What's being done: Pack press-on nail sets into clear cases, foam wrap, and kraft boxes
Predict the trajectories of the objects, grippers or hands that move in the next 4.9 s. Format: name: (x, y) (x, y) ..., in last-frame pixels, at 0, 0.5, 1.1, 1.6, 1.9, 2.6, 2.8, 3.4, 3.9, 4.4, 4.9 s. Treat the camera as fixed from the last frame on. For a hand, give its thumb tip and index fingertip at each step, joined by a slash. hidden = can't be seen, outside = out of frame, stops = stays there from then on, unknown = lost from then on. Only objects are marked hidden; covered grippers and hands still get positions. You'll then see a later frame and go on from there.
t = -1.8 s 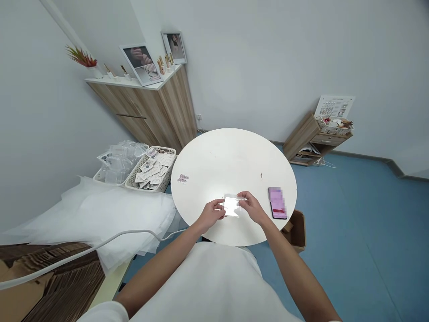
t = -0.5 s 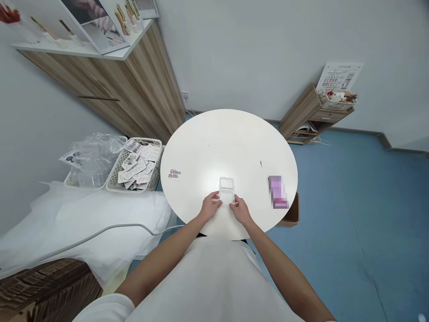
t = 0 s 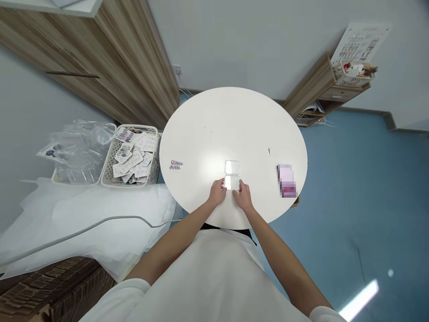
clear hinged plastic case: (232, 176) (233, 174) (233, 174) (233, 174) (233, 174) (233, 174) (233, 174) (233, 174) (233, 174) (232, 175) (239, 187)
card of purple press-on nails: (176, 165) (176, 165) (176, 165) (176, 165) (176, 165) (179, 169) (189, 174) (233, 184) (233, 181) (232, 182) (240, 194)
left hand: (225, 189)/(225, 179) (226, 193)/(224, 181) (202, 198)/(201, 190) (171, 175)/(168, 159) (173, 173)/(173, 158) (177, 177)/(176, 162) (185, 182)/(185, 166) (227, 192)/(229, 177) (227, 190)/(228, 175) (226, 189)/(221, 180) (233, 196)/(233, 193)
right hand: (235, 191)/(238, 181) (233, 199)/(240, 184) (228, 210)/(227, 195) (188, 179)/(189, 167) (183, 173)/(185, 161) (185, 177)/(186, 163) (195, 182)/(196, 166) (236, 192)/(238, 178) (236, 190)/(237, 176) (238, 190)/(239, 175) (245, 200)/(245, 186)

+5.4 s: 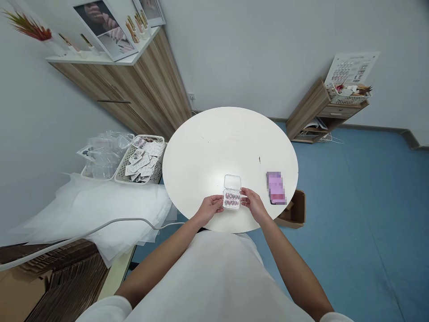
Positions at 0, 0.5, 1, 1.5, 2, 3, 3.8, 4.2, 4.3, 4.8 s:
clear hinged plastic case: (232, 193) (226, 194) (216, 207) (217, 207) (216, 206) (230, 195) (208, 182) (178, 173) stops
card of purple press-on nails: (232, 199) (224, 202) (215, 209) (217, 207) (216, 207) (231, 196) (208, 182) (178, 173) stops
left hand: (225, 201)/(226, 199) (216, 202)/(219, 199) (207, 207)/(212, 204) (207, 211)/(212, 204) (210, 212)/(212, 210) (227, 210)/(225, 186) (205, 192)/(202, 176) (177, 181)/(175, 168) (175, 179)/(174, 168) (174, 180)/(172, 171)
right hand: (247, 190)/(240, 190) (236, 188)/(232, 184) (226, 208)/(224, 200) (227, 207)/(228, 197) (222, 214)/(226, 207) (237, 203)/(237, 195) (211, 194)/(213, 179) (180, 181)/(185, 167) (179, 179)/(183, 166) (178, 179)/(186, 169)

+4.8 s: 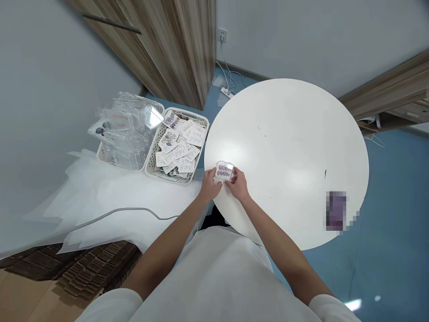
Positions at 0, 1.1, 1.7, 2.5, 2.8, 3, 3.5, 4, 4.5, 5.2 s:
clear hinged plastic case: (225, 172) (223, 163) stops
card of purple press-on nails: (225, 172) (223, 163) stops
white foam wrap sheet: hidden hidden (149, 191) (149, 191) (149, 191) (152, 191) (163, 204) (222, 198) (275, 194) (274, 189)
left hand: (221, 182)/(216, 167) (222, 196)/(216, 183) (199, 246)/(190, 234) (171, 233)/(161, 222) (170, 234)/(161, 222) (167, 237)/(158, 225) (165, 239)/(149, 231) (194, 222)/(168, 216) (273, 191)/(268, 172) (265, 183)/(255, 169)
right hand: (226, 181)/(233, 167) (238, 199)/(244, 180) (219, 233)/(214, 222) (175, 203)/(173, 193) (174, 199)/(177, 183) (167, 200)/(167, 195) (170, 218)/(156, 215) (265, 230)/(254, 219) (316, 228)/(311, 214) (300, 220)/(303, 209)

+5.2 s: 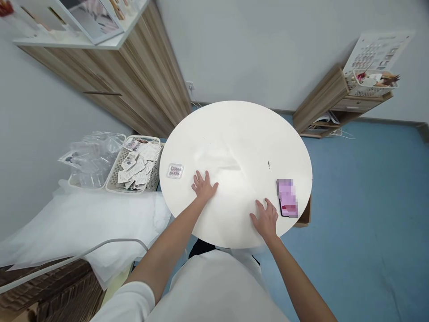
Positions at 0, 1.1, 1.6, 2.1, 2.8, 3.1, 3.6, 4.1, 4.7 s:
clear hinged plastic case: (175, 171) (175, 171) (175, 171) (175, 172) (218, 198) (225, 203) (224, 210) stops
card of purple press-on nails: (175, 171) (175, 171) (175, 171) (176, 172) (219, 197) (225, 202) hidden hidden (224, 218)
left hand: (217, 184)/(206, 173) (212, 215)/(213, 199) (200, 212)/(201, 196) (172, 181)/(165, 170) (209, 209)/(211, 194) (216, 214)/(218, 199) (212, 227)/(213, 218) (211, 223)/(212, 221) (209, 220)/(210, 219)
right hand: (254, 213)/(255, 202) (227, 211)/(226, 196) (225, 205)/(224, 193) (175, 183)/(183, 170) (226, 209)/(226, 197) (233, 214)/(230, 201) (231, 233)/(229, 223) (234, 222)/(232, 223) (233, 236)/(233, 234)

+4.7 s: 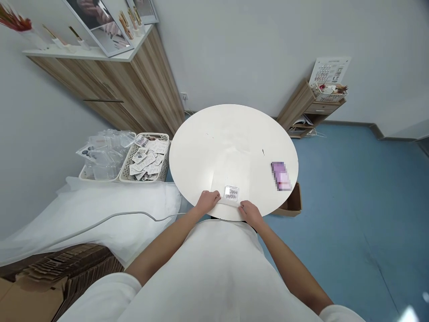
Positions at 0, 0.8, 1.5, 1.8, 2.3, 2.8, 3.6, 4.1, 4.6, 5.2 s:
white foam wrap sheet: (232, 174) (232, 172) (227, 183) (227, 178) (229, 176) (228, 178) (227, 177) (227, 177) (226, 182) (224, 178)
left hand: (220, 197)/(219, 198) (226, 203)/(230, 196) (225, 205)/(227, 202) (226, 199)/(225, 195) (220, 190)/(220, 187) (225, 200)/(228, 188) (221, 190)/(221, 190) (211, 184)/(210, 177) (223, 205)/(226, 193) (216, 184)/(214, 187)
right hand: (241, 208)/(240, 208) (239, 200)/(236, 194) (233, 207)/(231, 203) (232, 196)/(230, 195) (238, 187)/(237, 186) (234, 202)/(233, 191) (235, 192)/(234, 195) (246, 188)/(246, 181) (233, 205)/(230, 195) (233, 185)/(233, 187)

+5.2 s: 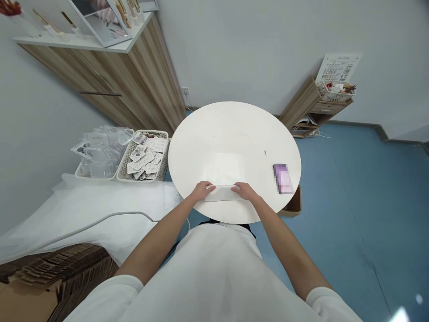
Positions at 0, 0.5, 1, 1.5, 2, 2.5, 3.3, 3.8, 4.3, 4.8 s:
left hand: (215, 187)/(214, 189) (210, 189)/(209, 182) (219, 203)/(223, 194) (216, 188)/(215, 190) (215, 186)/(218, 179) (225, 201)/(229, 186) (224, 203)/(230, 191) (214, 192)/(201, 188) (219, 187)/(218, 184) (227, 192)/(230, 189)
right hand: (233, 188)/(233, 190) (246, 195)/(242, 185) (234, 206)/(230, 194) (234, 189)/(236, 192) (244, 186)/(250, 179) (239, 186)/(242, 183) (230, 190)/(228, 182) (228, 193)/(226, 181) (227, 194)/(228, 179) (229, 189)/(228, 179)

